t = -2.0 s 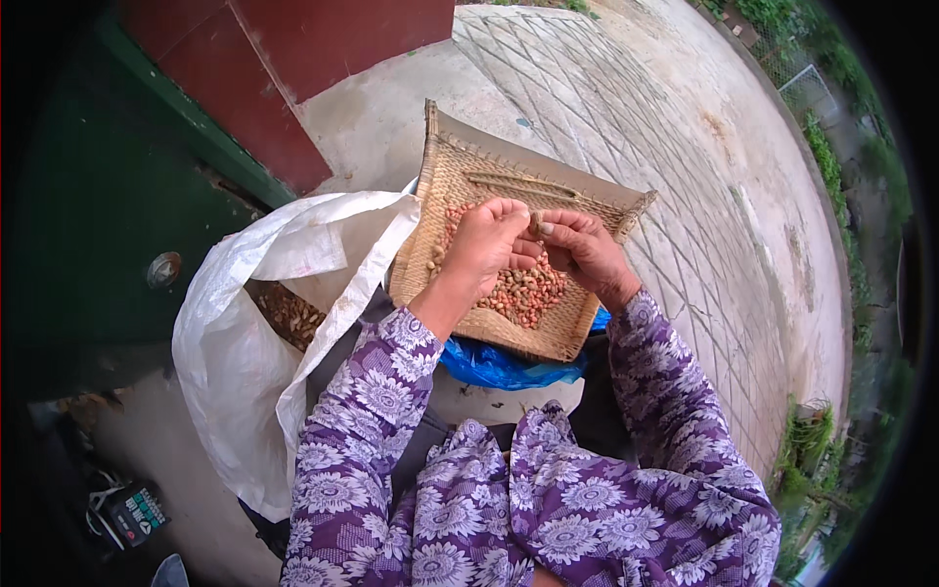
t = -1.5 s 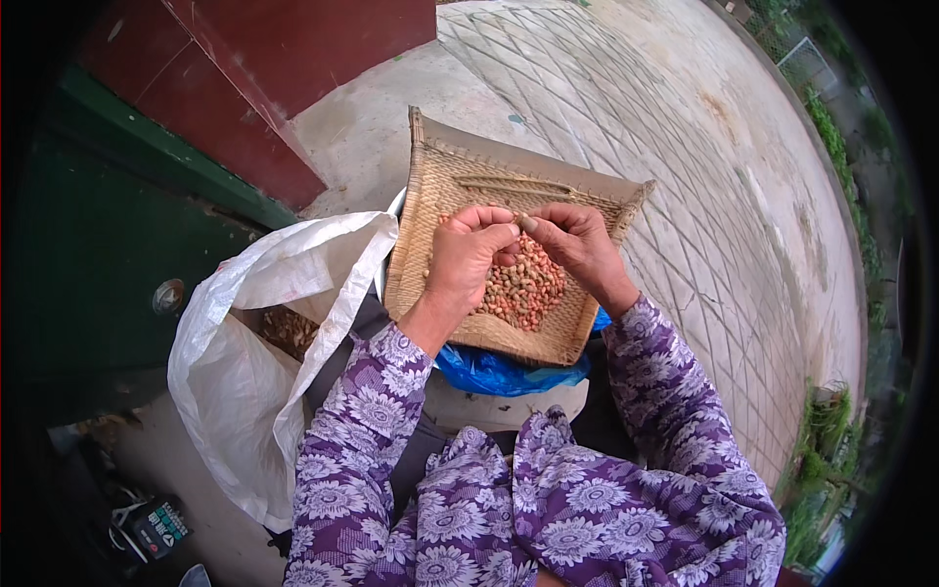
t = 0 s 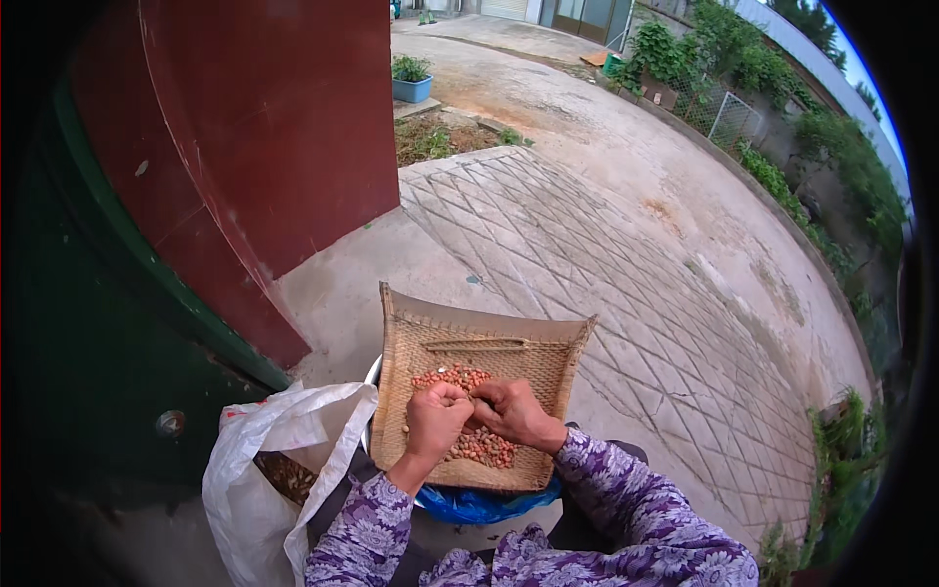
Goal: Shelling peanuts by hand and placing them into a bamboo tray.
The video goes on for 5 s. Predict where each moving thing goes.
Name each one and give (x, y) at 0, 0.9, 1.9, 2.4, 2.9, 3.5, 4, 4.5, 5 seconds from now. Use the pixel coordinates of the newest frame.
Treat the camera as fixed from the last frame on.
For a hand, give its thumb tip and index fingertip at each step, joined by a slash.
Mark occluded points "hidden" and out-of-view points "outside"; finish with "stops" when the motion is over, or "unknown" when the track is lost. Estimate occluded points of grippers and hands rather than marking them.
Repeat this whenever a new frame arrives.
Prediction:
peanut pod: (472, 399) (472, 380) (471, 382) (476, 382) (481, 392) stops
left hand: (469, 400)/(469, 399) (453, 386)/(455, 384) (461, 384)/(464, 377) (468, 385)/(468, 375) (475, 394)/(473, 386) (482, 390)/(479, 383) (484, 399)/(481, 392) (478, 397)/(475, 391) (481, 393)/(477, 385)
right hand: (477, 403)/(483, 406) (481, 380)/(479, 393) (480, 389)/(473, 379) (482, 387)/(477, 383) (490, 396)/(482, 392) (494, 395)/(492, 390) (496, 401)/(491, 397) (492, 400)/(495, 402) (498, 390)/(490, 393)

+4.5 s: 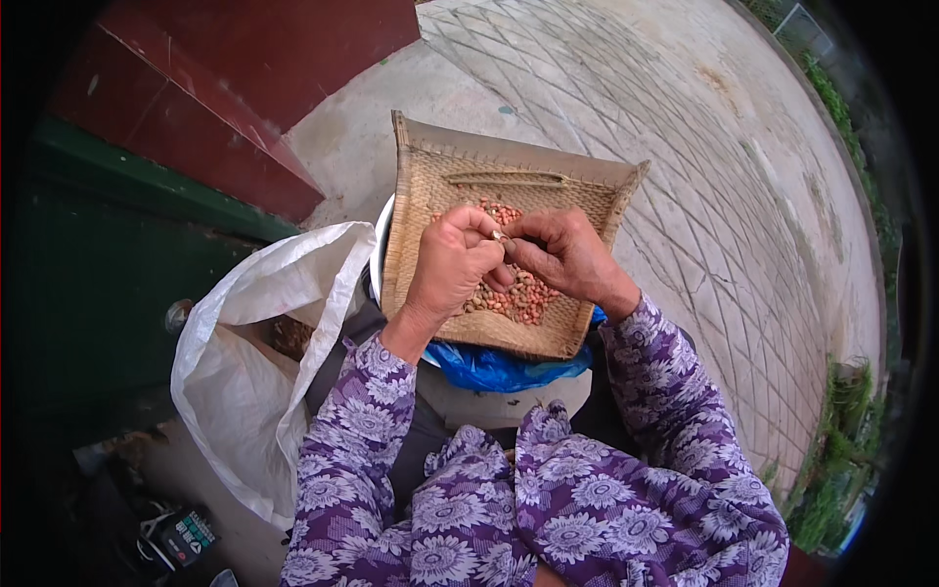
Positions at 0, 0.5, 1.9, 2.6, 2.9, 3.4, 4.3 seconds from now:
left hand: (499, 243)/(496, 234) (502, 238)/(498, 226) (505, 238)/(503, 228) (514, 250)/(511, 240) (466, 206)/(464, 208) (461, 191)/(461, 197) (491, 219)/(490, 222)
right hand: (517, 247)/(521, 250) (525, 235)/(514, 238) (540, 198)/(545, 231) (500, 199)/(488, 231) (480, 251)/(490, 261) (496, 268)/(496, 266) (504, 232)/(505, 224)

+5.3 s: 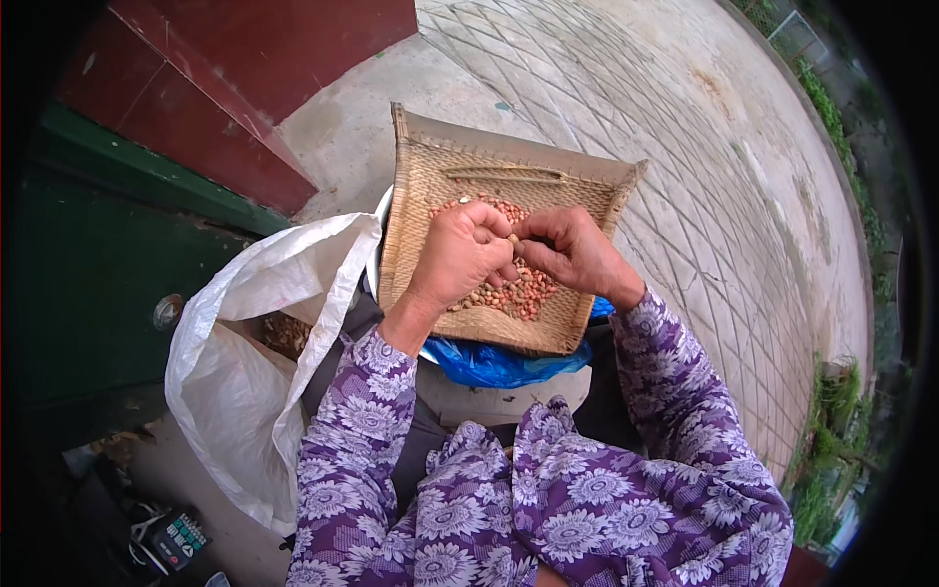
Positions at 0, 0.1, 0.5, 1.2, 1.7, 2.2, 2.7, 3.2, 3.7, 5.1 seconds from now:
peanut pod: (514, 239) (513, 243) (509, 240) (505, 221) hidden hidden hidden hidden hidden hidden
left hand: (511, 245)/(511, 239) (510, 249)/(511, 245) (507, 244)/(506, 240) (494, 229)/(492, 223) (518, 243)/(511, 233) (519, 236)/(509, 222) (499, 190)/(496, 198) (491, 184)/(490, 193) (489, 184)/(489, 193) (506, 233)/(507, 228)
right hand: (522, 249)/(521, 249) (524, 250)/(521, 249) (518, 248)/(520, 250) (517, 215)/(515, 230) (430, 253)/(436, 258) (325, 267)/(313, 235) (535, 257)/(540, 243) (500, 296)/(497, 275) (505, 246)/(502, 240) (518, 233)/(510, 238)

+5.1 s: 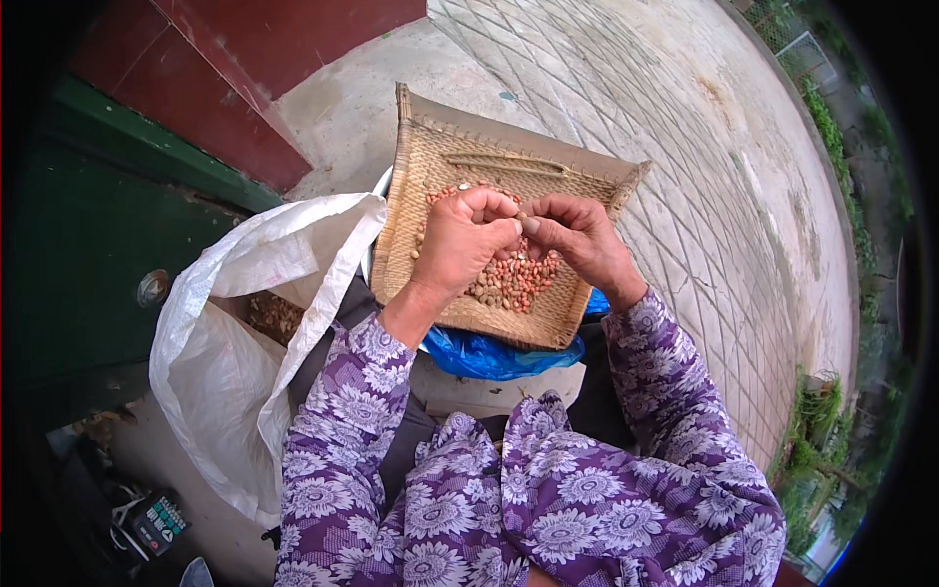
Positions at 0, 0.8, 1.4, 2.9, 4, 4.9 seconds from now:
peanut pod: (521, 219) (521, 221) (520, 220) (516, 239) (513, 224) hidden
left hand: (517, 221)/(519, 217) (514, 220)/(516, 216) (509, 217)/(514, 211) (513, 240)/(515, 240) (499, 220)/(501, 220) (519, 228)/(519, 224)
right hand: (531, 222)/(520, 227) (533, 222)/(517, 220) (533, 224)/(523, 223) (527, 243)/(518, 234) (531, 221)/(522, 229) (516, 193)/(499, 213)

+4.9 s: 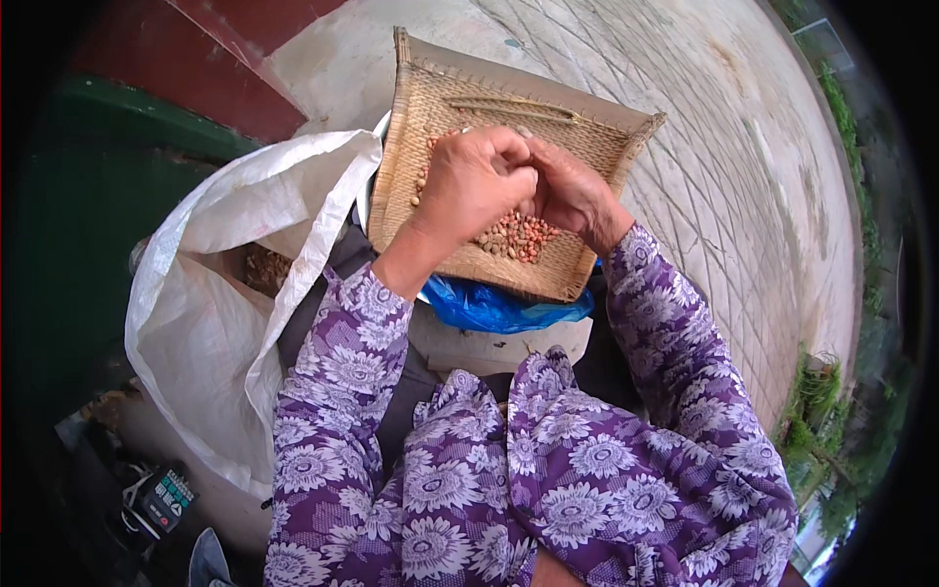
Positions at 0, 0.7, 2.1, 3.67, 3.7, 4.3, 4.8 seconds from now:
peanut pod: hidden hidden (482, 214) (496, 140) (496, 138) (492, 133) (509, 122)
left hand: (527, 171)/(528, 167) (504, 116)/(504, 122) (477, 210)/(475, 204) (484, 127)/(482, 125) (481, 132)/(480, 130) (450, 144)/(449, 140) (442, 128)/(442, 129)
right hand: (524, 134)/(505, 156) (505, 239)/(517, 238) (491, 219)/(480, 216) (510, 130)/(508, 142) (511, 132)/(510, 148) (504, 138)/(502, 146) (520, 115)/(510, 129)

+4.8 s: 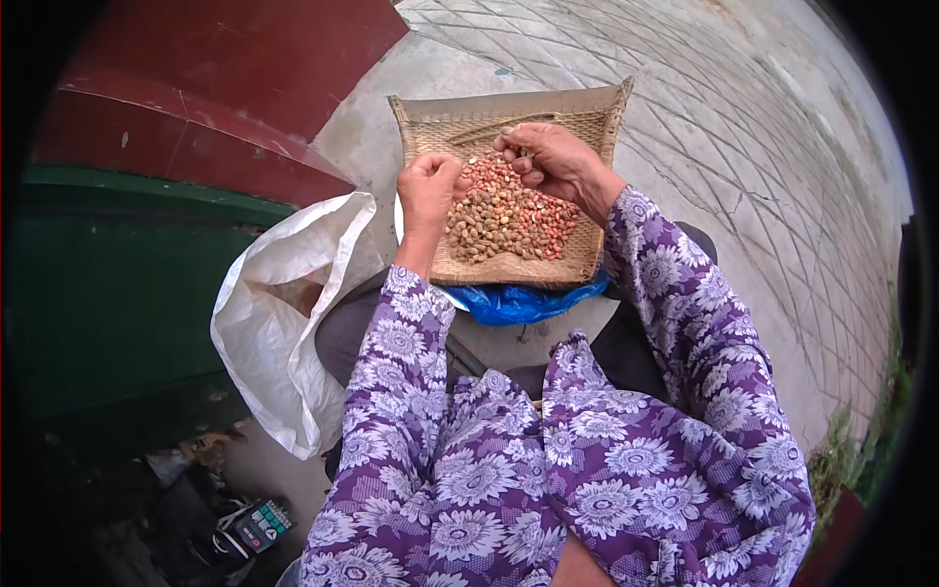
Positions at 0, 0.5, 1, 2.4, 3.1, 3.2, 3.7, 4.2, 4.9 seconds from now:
peanut pod: hidden hidden (493, 219) (475, 172) (480, 188) (480, 191) (484, 178) (484, 179) (485, 165)
left hand: (460, 167)/(461, 167) (471, 232)/(470, 229) (493, 221)/(490, 217) (462, 175)/(459, 169) (479, 189)/(478, 184) (480, 190)/(479, 186) (483, 182)/(481, 179) (471, 180)/(471, 178) (465, 165)/(465, 167)
right hand: (507, 134)/(503, 149) (539, 114)/(527, 134) (520, 122)/(514, 142) (487, 175)/(490, 182) (490, 190)/(490, 186) (492, 192)/(490, 187) (495, 187)/(492, 182) (496, 173)/(491, 182) (499, 152)/(503, 166)

